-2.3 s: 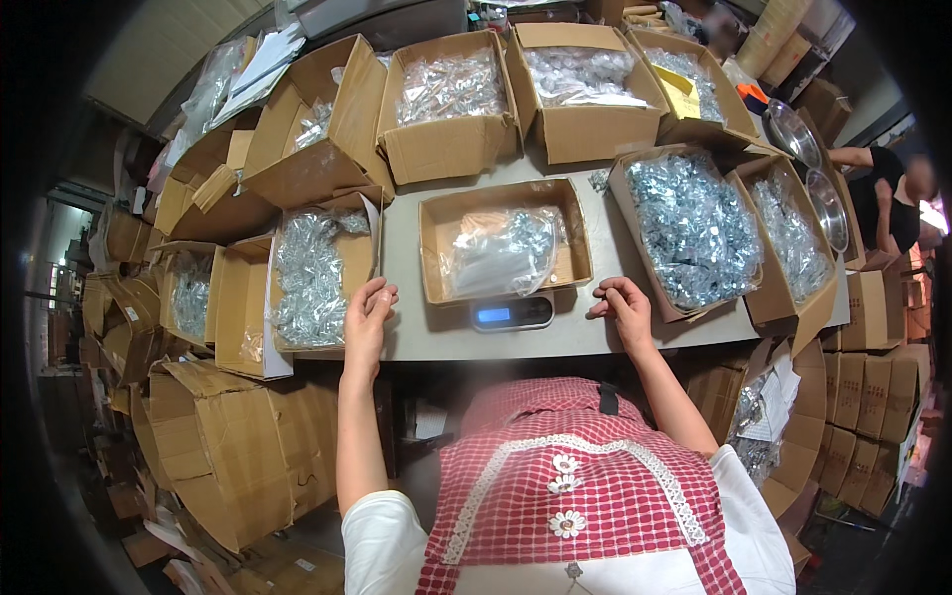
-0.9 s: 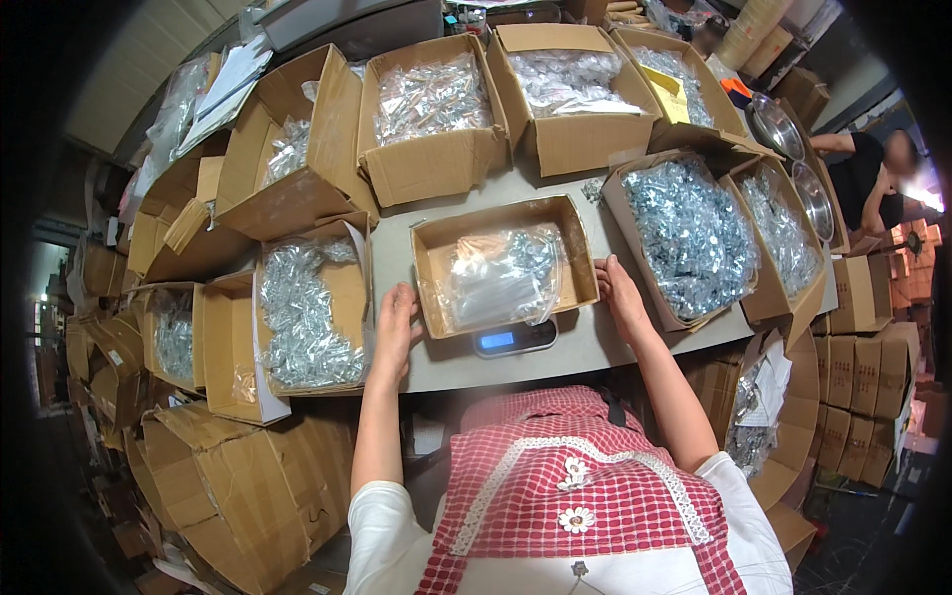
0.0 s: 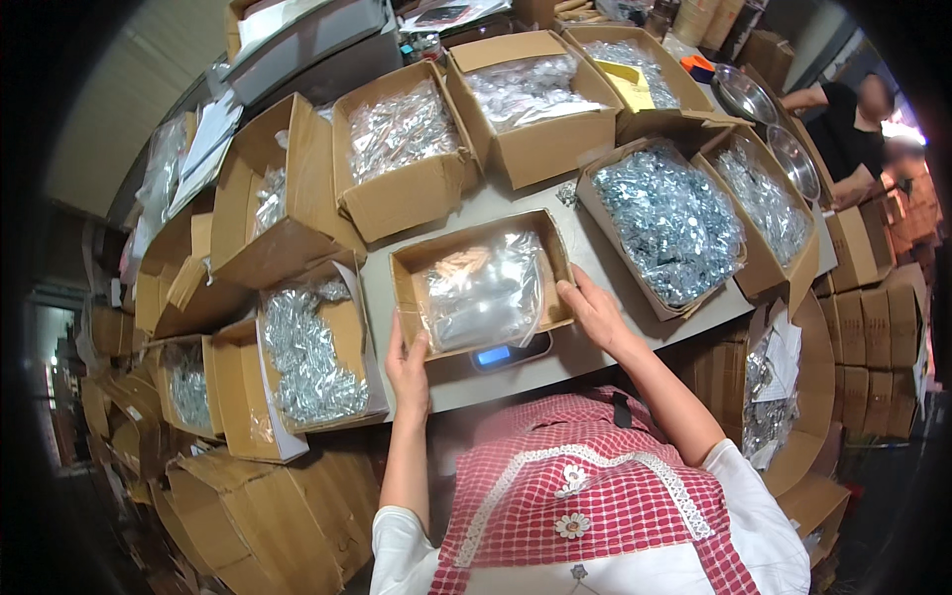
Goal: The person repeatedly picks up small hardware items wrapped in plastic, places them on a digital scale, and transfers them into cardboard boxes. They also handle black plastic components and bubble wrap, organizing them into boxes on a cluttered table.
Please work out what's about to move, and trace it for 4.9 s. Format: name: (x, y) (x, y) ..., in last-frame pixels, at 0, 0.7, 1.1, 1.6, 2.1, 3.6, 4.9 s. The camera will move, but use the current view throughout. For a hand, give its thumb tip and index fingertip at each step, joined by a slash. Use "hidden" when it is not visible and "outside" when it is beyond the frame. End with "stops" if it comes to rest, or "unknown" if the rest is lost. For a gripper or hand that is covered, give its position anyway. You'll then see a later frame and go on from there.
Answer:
black legs wrapped in plastic: hidden hidden hidden hidden hidden (815, 550) (820, 502)
left hand: (423, 332)/(405, 310) (643, 356)/(665, 353) (731, 377)/(743, 368) (753, 369)/(761, 370) (752, 428)/(762, 422) (797, 554)/(814, 545) (819, 511)/(819, 500)
right hand: (564, 287)/(567, 265) (728, 377)/(724, 373) (743, 417)/(743, 419) (808, 534)/(812, 531) (785, 531)/(795, 531) (818, 557)/(830, 544) (799, 555)/(804, 551)

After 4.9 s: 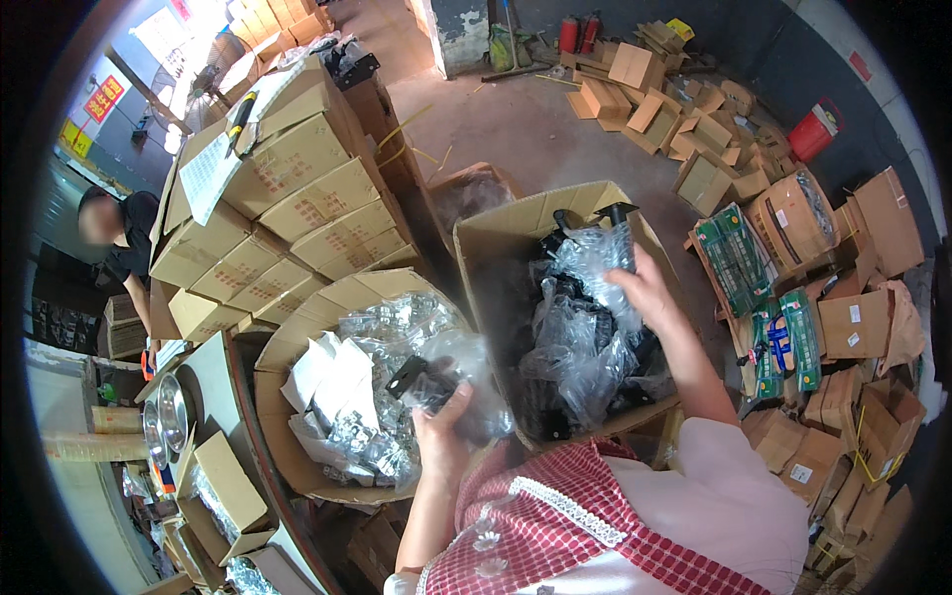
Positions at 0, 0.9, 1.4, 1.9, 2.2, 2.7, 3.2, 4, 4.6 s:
black legs wrapped in plastic: (446, 387) (476, 419) (428, 456) (394, 499) (337, 557) outside (220, 570) (178, 432) (193, 378)
black leg wrapped in plastic: (607, 253) (572, 253) (577, 272) (614, 250) (347, 508) outside (197, 540) (164, 414) (188, 382)
left hand: (461, 386)/(450, 372) (465, 449)/(474, 420) (424, 480)/(430, 446) (399, 519)/(396, 480) (362, 564)/(344, 547) outside/(280, 590) (211, 562)/(184, 556) (199, 511)/(181, 506) (240, 582)/(231, 589)
right hand: (608, 275)/(605, 250) (567, 258)/(575, 235) (580, 253)/(580, 240) (608, 224)/(608, 210) (346, 517)/(323, 481) outside/(262, 594) (249, 573)/(214, 556) (174, 434)/(176, 434) (180, 376)/(180, 368)

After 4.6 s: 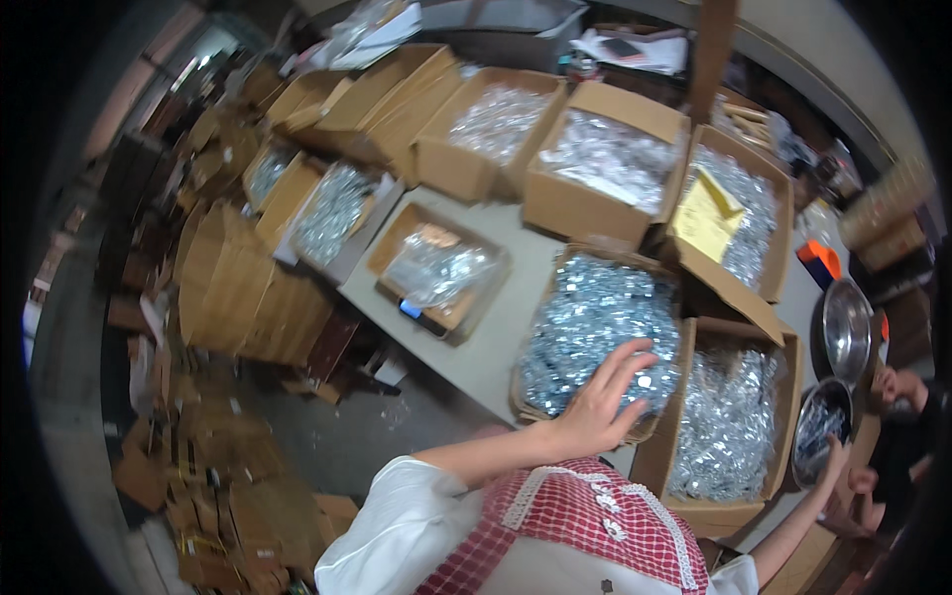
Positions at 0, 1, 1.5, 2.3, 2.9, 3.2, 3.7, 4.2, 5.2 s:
large clear plastic bag: (431, 277) (420, 269) (380, 286) (364, 312) (363, 331) (365, 345) (381, 344) (368, 354) (359, 378)
packet of wooden dowels: (436, 237) (436, 237) (436, 237) (415, 233) (344, 295) hidden hidden hidden hidden
packet of bluish metal washers: hidden (338, 254) (338, 254) (338, 254) (338, 254) (338, 254) (338, 254) (379, 224) (337, 311)
clear packet of screws: hidden hidden hidden hidden (402, 282) (426, 270) (379, 309) (360, 319) (346, 353)
clear packet of small fasteners: hidden hidden hidden hidden hidden hidden hidden (429, 268) (449, 272)
left hand: (640, 402)/(653, 360) (394, 301)/(397, 272) (370, 291)/(388, 276) (347, 287)/(357, 268) (338, 294)/(358, 278) (341, 306)/(367, 283) (371, 310)/(392, 297) (347, 318)/(363, 305) (327, 341)/(352, 324)
right hand: (832, 430)/(835, 426) (464, 297)/(471, 268) (375, 290)/(372, 276) (405, 234)/(421, 231) (373, 250)/(379, 250) (432, 269)/(430, 255) (411, 256)/(414, 243) (439, 254)/(462, 231) (459, 284)/(467, 271)

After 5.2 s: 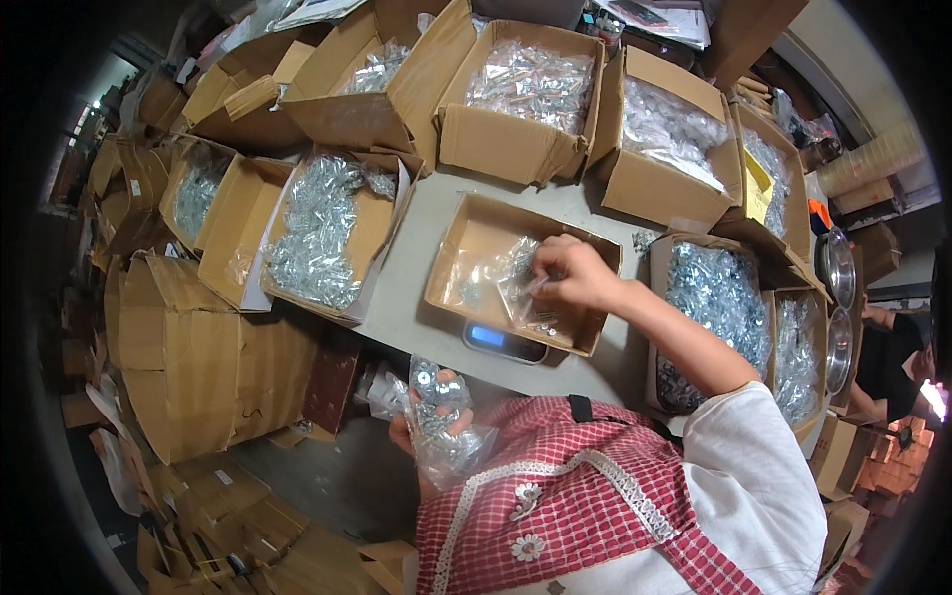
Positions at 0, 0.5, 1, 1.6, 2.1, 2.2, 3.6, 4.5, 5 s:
small shallow cardboard tray: (524, 274) (524, 274) (524, 274) (524, 274) (524, 274) (524, 274) (524, 274) (524, 274) (642, 290)
large clear plastic bag: (449, 443) (447, 447) (449, 450) (445, 443) (448, 440) (447, 441) (514, 293) (514, 293) (632, 319)
packet of bluish metal washers: (437, 387) (438, 390) (442, 398) (436, 386) (442, 386) (437, 387) (548, 249) (548, 249) (697, 262)
left hand: (397, 418)/(421, 383) (394, 419)/(420, 385) (398, 426)/(420, 397) (402, 421)/(412, 404) (403, 417)/(418, 393) (403, 422)/(422, 398) (396, 256)/(384, 237) (415, 263)/(421, 251) (515, 282)/(516, 226)
right hand: (542, 292)/(551, 275) (586, 291)/(568, 276) (553, 319)/(572, 295) (552, 296)/(544, 264) (513, 308)/(529, 292) (514, 299)/(519, 285) (624, 318)/(632, 293) (615, 296)/(593, 297) (730, 369)/(710, 318)

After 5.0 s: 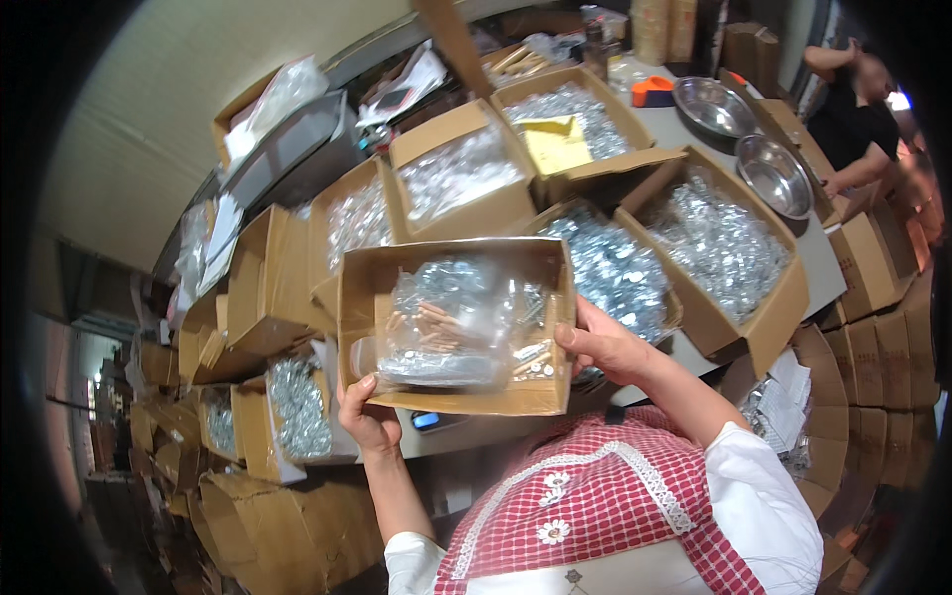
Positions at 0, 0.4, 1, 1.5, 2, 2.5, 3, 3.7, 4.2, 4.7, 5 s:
small shallow cardboard tray: (455, 327) (737, 206) (825, 184) (802, 147) (852, 175) (453, 338) (423, 355) (409, 363) stops
large clear plastic bag: (440, 357) (704, 220) (804, 191) hidden hidden hidden hidden hidden hidden hidden hidden
packet of wooden dowels: (431, 323) (720, 196) hidden hidden hidden hidden hidden hidden hidden hidden hidden
packet of bluish metal washers: (451, 283) (763, 190) (816, 175) hidden hidden hidden hidden hidden hidden hidden hidden
small hardware packet: hidden hidden hidden hidden hidden hidden hidden (227, 335) (199, 324) hidden hidden
small packet of metal parts: hidden hidden hidden hidden hidden hidden hidden hidden hidden (296, 275) (276, 264)
left hand: (367, 383)/(360, 347) (583, 291)/(568, 258) (592, 306)/(593, 283) (590, 303)/(589, 278) (591, 300)/(591, 276) (354, 347)/(351, 325) (230, 406)/(228, 396) (228, 333)/(224, 324) (193, 316)/(194, 314) (306, 279)/(300, 278) (278, 253)/(282, 257)
right hand: (551, 330)/(541, 296) (800, 272)/(778, 252) (833, 205)/(845, 211) (814, 194)/(828, 156) (892, 233)/(887, 229) (603, 325)/(604, 291) (501, 316)/(515, 307) (594, 357)/(597, 347) (593, 354)/(597, 352) (553, 365)/(557, 359) (547, 378)/(544, 370)

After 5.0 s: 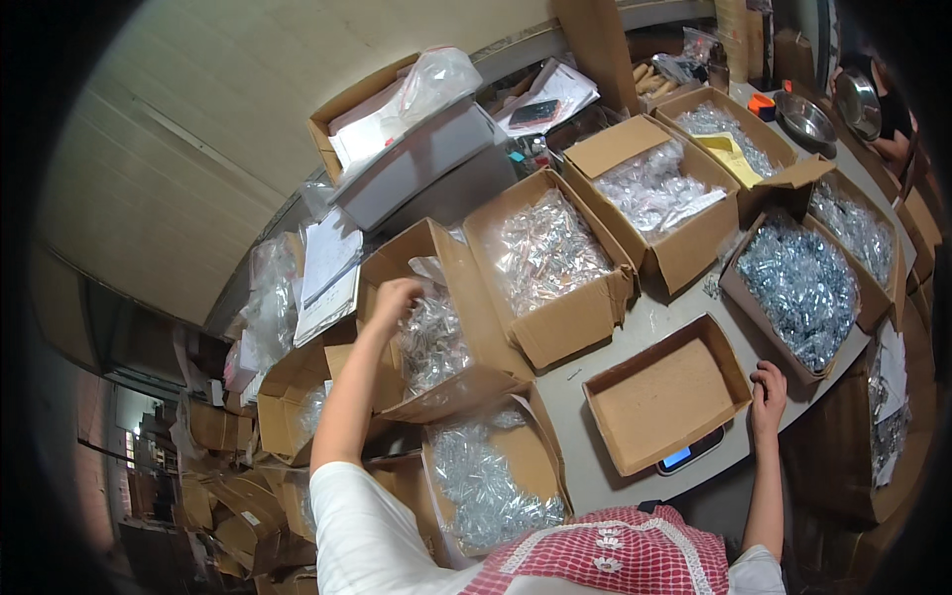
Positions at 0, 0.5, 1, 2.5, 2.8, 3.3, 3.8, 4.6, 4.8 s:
small packet of silver pins: hidden hidden (522, 226) (673, 406) (673, 406) (673, 406) (673, 406) (673, 406) hidden
small packet of white parts: hidden hidden hidden (663, 202) (698, 254) (791, 270) (778, 307) (750, 401) (669, 413)
small packet of screws: hidden hidden hidden hidden (742, 183) (797, 176) (778, 311) (754, 404) (680, 413)
left hand: (418, 288)/(423, 293) (518, 252)/(512, 240) (525, 223)/(528, 230) (646, 179)/(658, 196) (681, 227)/(691, 238) (779, 239)/(795, 248) (769, 277)/(777, 283) (764, 398)/(753, 380) (685, 409)/(671, 392)
right hand: (760, 384)/(757, 378) (757, 383)/(756, 370) (762, 389)/(756, 380) (757, 161)/(750, 159) (740, 184)/(734, 169) (808, 177)/(798, 173) (808, 215)/(799, 212) (787, 330)/(770, 307) (795, 264)/(792, 252)

